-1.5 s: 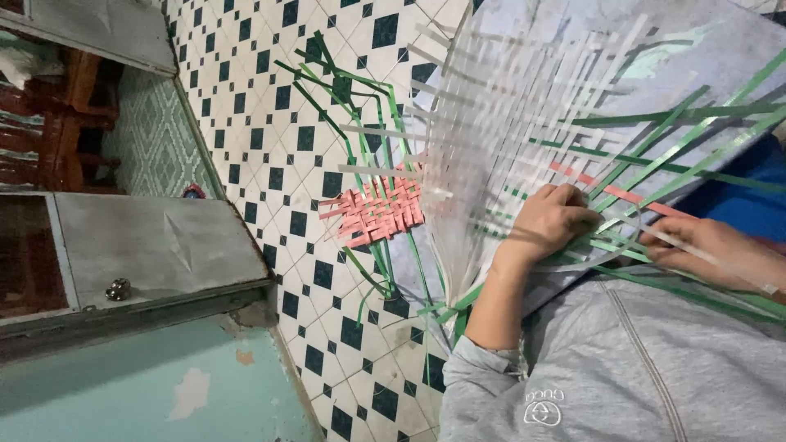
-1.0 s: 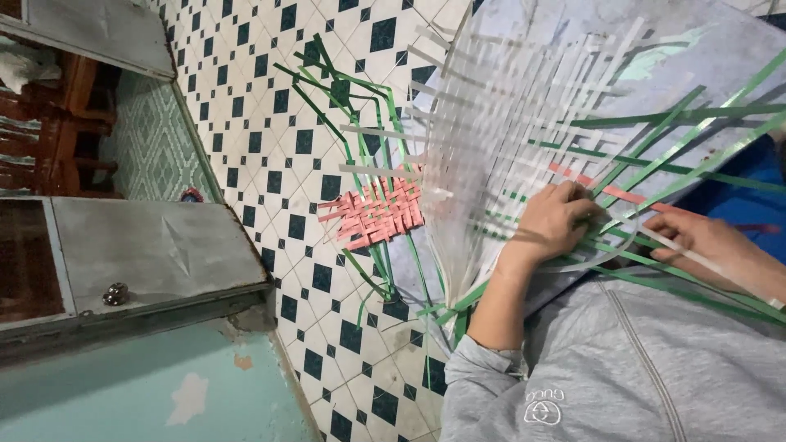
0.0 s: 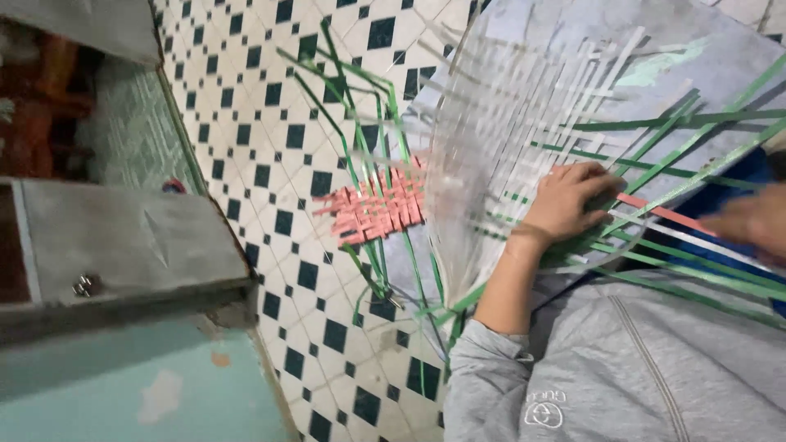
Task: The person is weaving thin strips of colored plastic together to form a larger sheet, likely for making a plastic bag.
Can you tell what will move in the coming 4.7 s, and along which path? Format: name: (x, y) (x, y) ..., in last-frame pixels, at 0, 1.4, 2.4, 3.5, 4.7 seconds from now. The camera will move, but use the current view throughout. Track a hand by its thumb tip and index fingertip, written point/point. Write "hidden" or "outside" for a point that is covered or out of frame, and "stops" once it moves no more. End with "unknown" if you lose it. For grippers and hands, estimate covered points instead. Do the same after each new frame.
white and green woven plastic sheet: (521, 166) (523, 150) (511, 151) (509, 153) (506, 156)
left hand: (609, 220)/(621, 185) (608, 202)/(556, 162) (586, 181)/(550, 164) (599, 187)/(552, 169) (560, 187)/(552, 172)
right hand: (749, 249)/(695, 219) (656, 140)/(596, 131) (622, 137)/(578, 135) (647, 135)/(580, 136) (600, 177)/(573, 165)

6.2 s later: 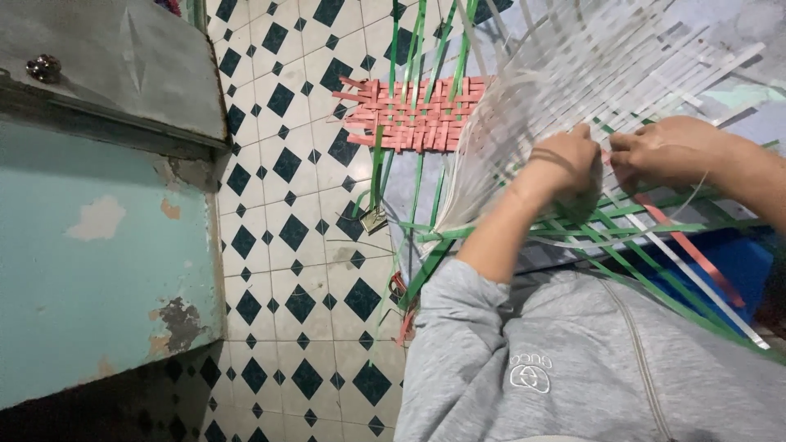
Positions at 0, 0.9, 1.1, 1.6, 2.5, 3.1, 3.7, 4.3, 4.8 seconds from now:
left hand: (596, 180)/(589, 181) (617, 172)/(596, 153) (615, 172)/(593, 159) (600, 166)/(590, 160) (617, 162)/(608, 144) (623, 155)/(604, 119) (605, 162)/(608, 124) (609, 163)/(607, 122) (620, 172)/(608, 130)
right hand: (642, 192)/(636, 184) (629, 179)/(619, 166) (641, 174)/(622, 155) (640, 203)/(640, 177) (652, 183)/(636, 154) (656, 185)/(633, 147) (644, 148)/(648, 146) (665, 163)/(659, 159) (662, 158)/(657, 157)

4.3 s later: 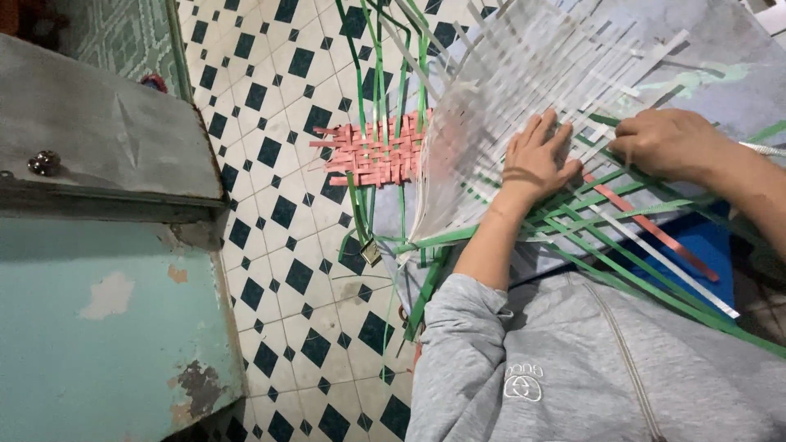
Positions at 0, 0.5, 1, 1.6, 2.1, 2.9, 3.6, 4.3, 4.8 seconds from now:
long green plastic strip: (718, 144) (718, 144) (718, 144) (718, 144) (718, 144) (705, 143) (689, 183) (714, 115) (714, 115)
left hand: (579, 162)/(570, 124) (591, 169)/(571, 132) (595, 162)/(572, 129) (591, 159)/(570, 132) (594, 160)/(573, 134) (594, 159)/(568, 139) (596, 161)/(570, 135) (594, 158)/(566, 123) (594, 145)/(564, 122)
right hand: (631, 154)/(626, 151) (629, 149)/(624, 148) (625, 170)/(630, 166) (612, 173)/(613, 160) (619, 171)/(613, 162) (675, 148)/(676, 142) (729, 202)/(725, 145) (753, 361)/(750, 390) (557, 316)/(515, 307)

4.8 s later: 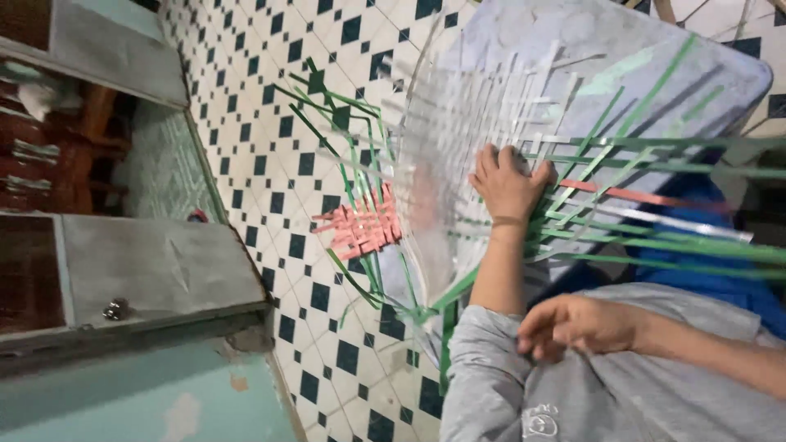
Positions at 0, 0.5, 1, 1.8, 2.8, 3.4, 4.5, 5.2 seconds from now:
left hand: (545, 163)/(514, 152) (545, 162)/(508, 148) (540, 156)/(502, 146) (536, 157)/(502, 145) (536, 162)/(499, 147) (534, 164)/(504, 147) (549, 172)/(528, 156) (544, 178)/(529, 155)
right hand: (556, 331)/(522, 333) (562, 276)/(551, 265) (549, 269)/(541, 263) (528, 273)/(508, 235) (559, 275)/(537, 233) (560, 277)/(539, 233) (558, 278)/(537, 232) (562, 282)/(533, 242)

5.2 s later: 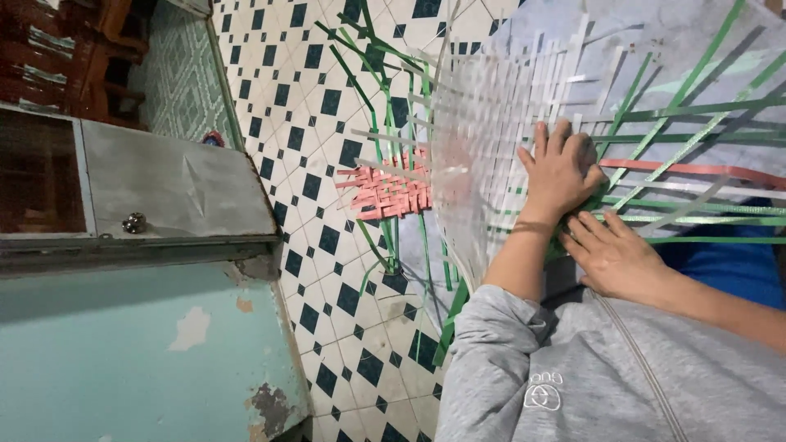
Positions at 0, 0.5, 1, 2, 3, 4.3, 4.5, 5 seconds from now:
left hand: (595, 169)/(585, 140) (594, 168)/(586, 138) (598, 188)/(585, 131) (602, 190)/(587, 128) (626, 172)/(594, 135) (612, 170)/(593, 131) (614, 171)/(596, 132) (613, 178)/(593, 133)
right hand: (584, 278)/(565, 233) (618, 262)/(603, 212) (624, 246)/(606, 207) (618, 255)/(602, 206) (575, 308)/(560, 295) (624, 233)/(621, 180) (644, 229)/(648, 179) (654, 231)/(653, 178)

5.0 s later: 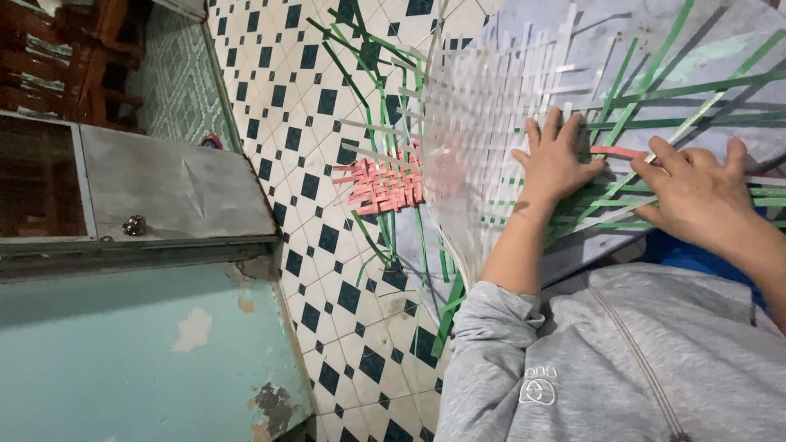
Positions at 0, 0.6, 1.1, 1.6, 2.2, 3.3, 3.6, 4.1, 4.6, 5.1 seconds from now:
white and green woven plastic sheet: (508, 147) (510, 145) (509, 142) (509, 142) (505, 143) (506, 138) (502, 141) (493, 140) (497, 140) (500, 139)
left hand: (601, 162)/(581, 118) (617, 135)/(579, 114) (600, 137)/(583, 114) (604, 136)/(577, 113) (606, 141)/(577, 117) (594, 183)/(568, 125) (590, 190)/(567, 126) (581, 199)/(534, 149) (577, 200)/(539, 151) (572, 195)/(539, 150)
right hand: (644, 214)/(641, 161) (640, 214)/(634, 167) (634, 219)/(628, 171) (624, 213)/(607, 169) (625, 217)/(610, 166) (616, 214)/(595, 142) (616, 215)/(595, 143) (608, 218)/(592, 144) (612, 221)/(592, 144) (607, 209)/(580, 133)

